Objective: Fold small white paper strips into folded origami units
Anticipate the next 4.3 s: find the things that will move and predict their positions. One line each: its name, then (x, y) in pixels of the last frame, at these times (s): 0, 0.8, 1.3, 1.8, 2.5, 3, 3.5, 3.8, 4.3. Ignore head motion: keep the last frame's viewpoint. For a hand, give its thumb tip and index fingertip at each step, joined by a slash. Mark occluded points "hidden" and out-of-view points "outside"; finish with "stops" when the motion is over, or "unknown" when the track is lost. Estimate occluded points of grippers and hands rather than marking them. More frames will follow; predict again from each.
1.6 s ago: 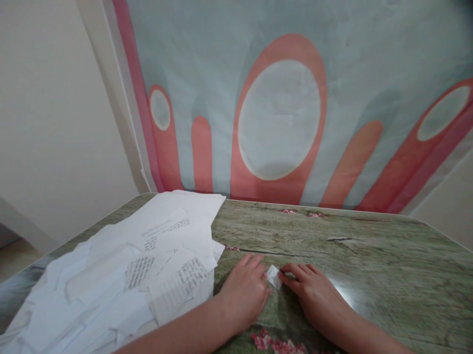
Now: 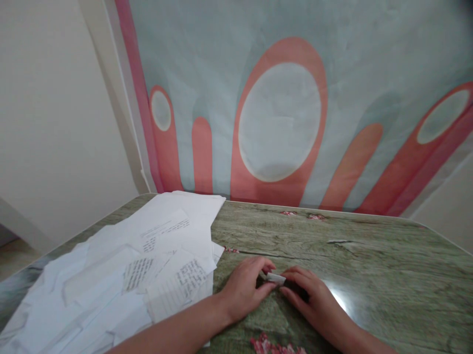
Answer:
small folded white paper: (276, 279) (282, 286) (282, 287) (288, 280) (280, 284) stops
left hand: (274, 286)/(276, 275) (281, 286)/(280, 290) (282, 283)/(282, 287) (282, 287)/(282, 278) (271, 289)/(273, 289) (277, 297)/(274, 294) (275, 285)/(272, 287) (275, 283)/(271, 285) (274, 282)/(268, 281)
right hand: (284, 290)/(278, 284) (288, 291)/(288, 299) (291, 290)/(288, 293) (292, 286)/(290, 290) (289, 290)/(288, 297) (288, 290)/(285, 295) (290, 286)/(290, 294) stops

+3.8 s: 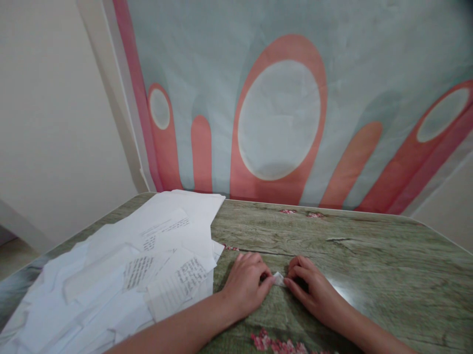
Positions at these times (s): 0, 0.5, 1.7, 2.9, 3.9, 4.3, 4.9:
left hand: (275, 280)/(271, 282) (274, 279)/(267, 279) (274, 287)/(275, 285) (275, 304)/(276, 284) (277, 300)/(277, 282) (270, 302)/(271, 284) (270, 288)/(268, 288)
right hand: (288, 281)/(292, 289) (289, 282)/(291, 288) (289, 282)/(290, 286) (290, 293)/(277, 288) (293, 291)/(277, 281) (292, 293)/(277, 282) (288, 285)/(276, 283)

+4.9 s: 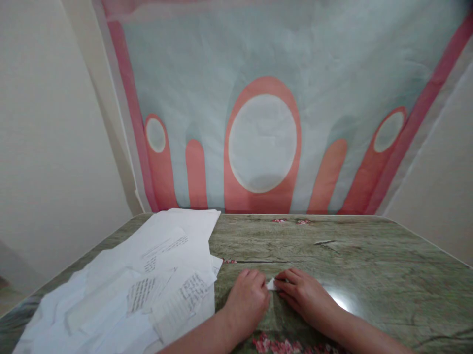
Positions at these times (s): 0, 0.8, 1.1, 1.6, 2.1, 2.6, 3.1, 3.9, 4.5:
small folded white paper: (271, 285) (282, 297) (287, 302) (286, 303) (284, 297) (282, 294) (282, 294) (282, 297) (282, 301)
left hand: (268, 294)/(266, 295) (279, 299)/(279, 306) (282, 305)/(281, 314) (285, 295)/(288, 301) (288, 308)/(286, 293) (284, 301)/(279, 285) (286, 303)/(282, 290) (285, 301)/(285, 292) (278, 302)/(289, 296)
right hand: (284, 290)/(273, 289) (286, 295)/(287, 307) (289, 293)/(295, 313) (292, 292)/(291, 305) (291, 293)/(289, 289) (285, 306)/(286, 301) (283, 305)/(283, 298) (286, 302)/(283, 298) (290, 306)/(283, 302)

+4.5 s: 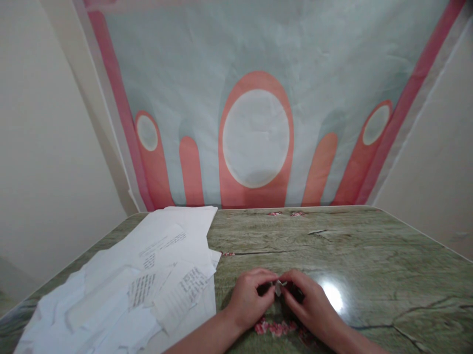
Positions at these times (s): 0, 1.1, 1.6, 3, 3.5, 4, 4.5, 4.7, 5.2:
left hand: (275, 289)/(285, 282) (275, 298)/(272, 299) (273, 293)/(274, 294) (270, 284)/(271, 284) (270, 285)/(271, 285) (268, 296)/(271, 293) (271, 299)/(272, 296) (270, 293)/(271, 293) (272, 290)/(269, 291)
right hand: (286, 291)/(280, 289) (285, 302)/(282, 303) (283, 293)/(277, 297) (279, 286)/(281, 289) (286, 294)/(275, 293) (283, 307)/(282, 304) (285, 303)/(281, 298) (288, 304)/(279, 295) (284, 295)/(278, 293)

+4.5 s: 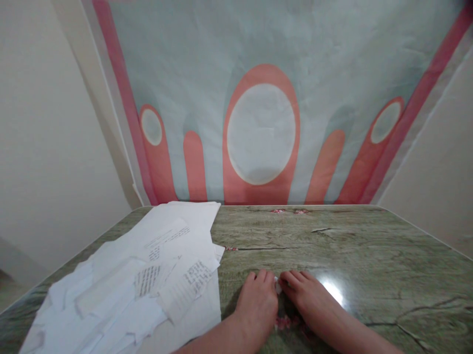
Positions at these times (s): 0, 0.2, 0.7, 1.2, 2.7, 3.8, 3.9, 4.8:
small folded white paper: (277, 285) (277, 285) (279, 284) (277, 284) (278, 276) (282, 279) stops
left hand: (274, 293)/(275, 290) (273, 287)/(274, 287) (275, 284)/(272, 286) (271, 287)/(277, 284) (275, 274)/(275, 277) (281, 289)/(280, 282) (278, 287)/(279, 286) (280, 288)/(280, 286)
right hand: (287, 298)/(284, 293) (290, 299)/(282, 290) (287, 290)/(280, 287) (285, 289)/(280, 286) (285, 282)/(287, 294) (290, 280)/(285, 283) (289, 281)/(286, 287) (287, 284)/(285, 290)

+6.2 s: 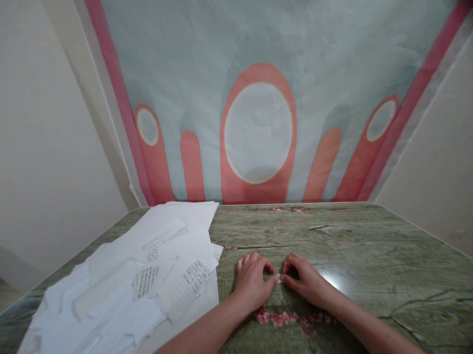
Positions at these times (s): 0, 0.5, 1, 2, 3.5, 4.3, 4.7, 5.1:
left hand: (277, 278)/(272, 273) (278, 280)/(277, 275) (279, 281)/(275, 275) (277, 284)/(276, 277) (276, 274)/(273, 279) (279, 282)/(278, 281) (276, 276)/(274, 280) (276, 279)/(274, 278)
right hand: (282, 276)/(286, 276) (283, 277)/(282, 274) (282, 276)/(281, 277) (283, 282)/(283, 281) (285, 275)/(288, 283) (286, 278)/(284, 286) (288, 272)/(284, 275) (284, 275)/(285, 280)

